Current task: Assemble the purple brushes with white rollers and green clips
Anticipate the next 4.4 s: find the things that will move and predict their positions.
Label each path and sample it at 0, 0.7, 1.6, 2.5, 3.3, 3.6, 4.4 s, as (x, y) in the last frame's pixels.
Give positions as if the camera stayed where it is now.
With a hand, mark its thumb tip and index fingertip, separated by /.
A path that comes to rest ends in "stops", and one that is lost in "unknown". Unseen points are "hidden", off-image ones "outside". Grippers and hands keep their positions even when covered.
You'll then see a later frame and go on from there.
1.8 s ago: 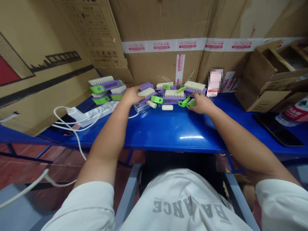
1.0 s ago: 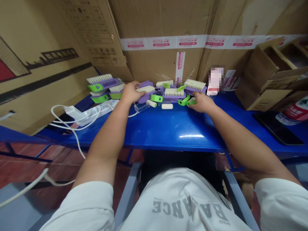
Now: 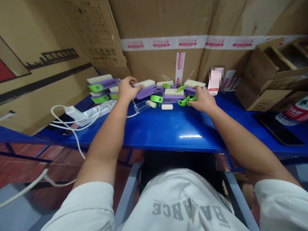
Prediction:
purple brush with white bristles: (144, 89) (147, 86) (154, 90) (160, 93) (164, 96) (165, 98) (168, 99)
left hand: (142, 87)/(138, 82) (142, 83)/(135, 76) (150, 89)/(142, 77) (155, 92)/(148, 78) (159, 94)/(152, 82) (161, 95)/(153, 83) (164, 100)/(159, 87)
right hand: (189, 102)/(192, 90) (189, 102)/(192, 86) (186, 103)/(185, 86) unknown

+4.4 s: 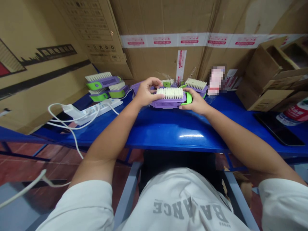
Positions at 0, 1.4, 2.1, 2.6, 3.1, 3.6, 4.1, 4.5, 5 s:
purple brush with white bristles: (168, 98) (170, 103) (170, 103) (170, 101) (168, 106) stops
green plastic clip: (188, 98) (185, 103) (185, 102) (184, 96) (183, 98) (182, 97) (184, 90) (184, 94) (181, 99)
left hand: (164, 99)/(159, 86) (168, 110)/(175, 94) (168, 110)/(176, 92) (168, 110)/(174, 89) (171, 112)/(172, 94) (170, 110)/(171, 96) (166, 111)/(173, 92) (170, 112)/(172, 93) (170, 111)/(171, 95)
right hand: (178, 110)/(179, 91) (180, 113)/(175, 95) (179, 112)/(176, 94) (177, 112)/(176, 87) (180, 110)/(176, 98) (178, 109)/(176, 96) (182, 99)/(182, 84) (180, 104)/(178, 93) (181, 109)/(176, 101)

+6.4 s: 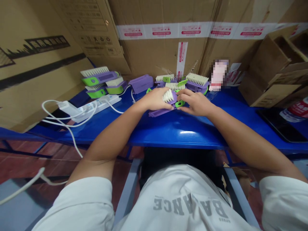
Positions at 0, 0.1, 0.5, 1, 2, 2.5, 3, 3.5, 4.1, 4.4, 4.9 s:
green plastic clip: (180, 101) (180, 101) (180, 96) (181, 90) (181, 90) (182, 91) (180, 95) (179, 96) (179, 98) (179, 99) (178, 101)
left hand: (173, 110)/(171, 97) (173, 109)/(171, 97) (171, 105)/(168, 95) (170, 106)/(168, 93) (172, 105)/(169, 94) (172, 106)/(172, 90) (172, 105)/(171, 90) (172, 106)/(171, 89) (172, 107)/(171, 91) (172, 108)/(172, 92) (171, 108)/(170, 93)
right hand: (179, 108)/(176, 102) (179, 108)/(176, 102) (175, 108)/(175, 106) (185, 97)/(181, 95) (182, 97)/(177, 90) (180, 96)/(178, 91) (177, 104)/(173, 95) (178, 102)/(172, 97) (179, 103)/(173, 97) (180, 104)/(175, 100) (181, 102)/(174, 101)

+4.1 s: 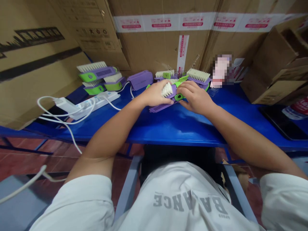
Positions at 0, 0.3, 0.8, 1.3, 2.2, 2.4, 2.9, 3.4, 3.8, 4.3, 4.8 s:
purple brush with white bristles: (164, 97) (164, 97) (163, 98) (163, 99) (162, 99) (162, 100) (165, 108) (164, 107) (165, 108) stops
green plastic clip: (180, 95) (180, 96) (178, 98) (178, 98) (178, 98) (177, 98) (180, 110) stops
left hand: (172, 104)/(172, 88) (172, 105)/(172, 88) (171, 105)/(171, 90) (171, 105)/(170, 91) (171, 105)/(170, 90) (169, 108)/(170, 91) (170, 118)/(175, 103) (166, 116)/(173, 100) (169, 118)/(176, 100) (170, 115)/(173, 100) (171, 115)/(173, 101)
right hand: (179, 100)/(173, 94) (181, 101)/(175, 97) (181, 99)/(175, 98) (182, 99)/(174, 97) (179, 102)/(174, 99) (177, 107)/(174, 95) (180, 122)/(173, 100) (177, 119)/(175, 103) (175, 120)/(173, 104) (177, 116)/(176, 106) (177, 116)/(176, 106)

